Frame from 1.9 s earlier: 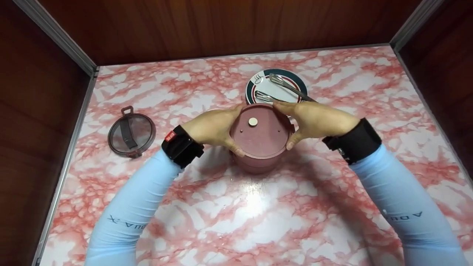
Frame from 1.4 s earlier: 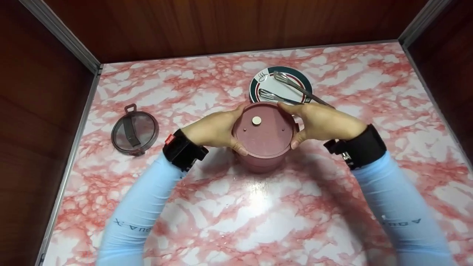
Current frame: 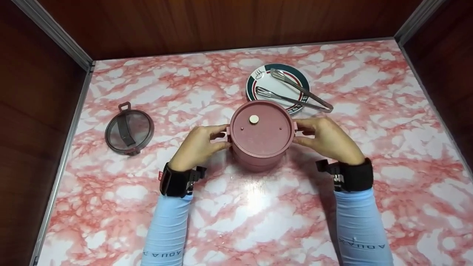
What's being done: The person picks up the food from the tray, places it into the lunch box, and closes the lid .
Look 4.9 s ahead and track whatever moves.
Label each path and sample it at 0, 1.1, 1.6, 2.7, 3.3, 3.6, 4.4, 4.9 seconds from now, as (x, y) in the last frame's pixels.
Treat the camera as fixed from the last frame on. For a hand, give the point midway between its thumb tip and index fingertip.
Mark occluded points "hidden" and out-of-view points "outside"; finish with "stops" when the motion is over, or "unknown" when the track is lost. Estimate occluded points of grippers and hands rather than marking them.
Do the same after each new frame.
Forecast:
left hand: (236, 132) (227, 137) (231, 142) (223, 123) (242, 127) (238, 134) (234, 135) (238, 133)
right hand: (291, 130) (300, 135) (296, 137) (299, 126) (288, 123) stops

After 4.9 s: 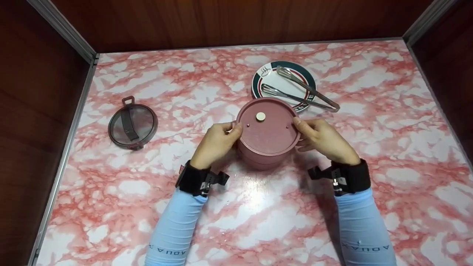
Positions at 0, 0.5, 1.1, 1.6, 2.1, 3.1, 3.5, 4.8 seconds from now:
smoky transparent lid with handle: (133, 126) (133, 126) (133, 126) (133, 126) (133, 126) (133, 126) (134, 126) (187, 100)
left hand: (243, 130) (244, 129) (243, 130) (242, 130) (243, 130) (138, 106) (131, 118) (176, 98)
right hand: (294, 121) (295, 121) (296, 119) (301, 121) (301, 122) (314, 108) (320, 106) (321, 105)

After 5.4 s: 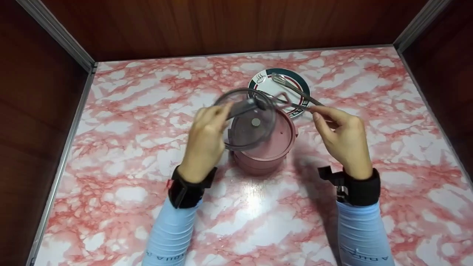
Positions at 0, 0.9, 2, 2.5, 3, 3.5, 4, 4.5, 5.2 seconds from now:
smoky transparent lid with handle: (245, 119) (269, 129) (265, 129) stops
left hand: (232, 109) (263, 115) (249, 117) (236, 119) (246, 122) (247, 122) (246, 121) (242, 123) (241, 122)
right hand: (316, 108) (294, 118) (287, 120) (286, 120) (286, 120) (286, 121) (297, 115) (305, 119) (299, 124)

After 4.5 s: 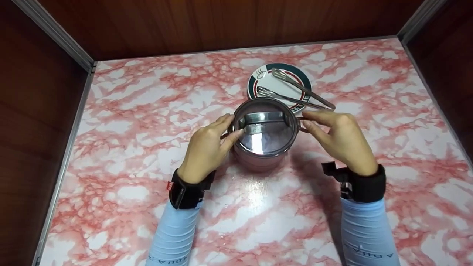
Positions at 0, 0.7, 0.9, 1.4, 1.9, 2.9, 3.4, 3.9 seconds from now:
right hand: (306, 115) (300, 120) (299, 120) (297, 121) (294, 121) (296, 120) stops

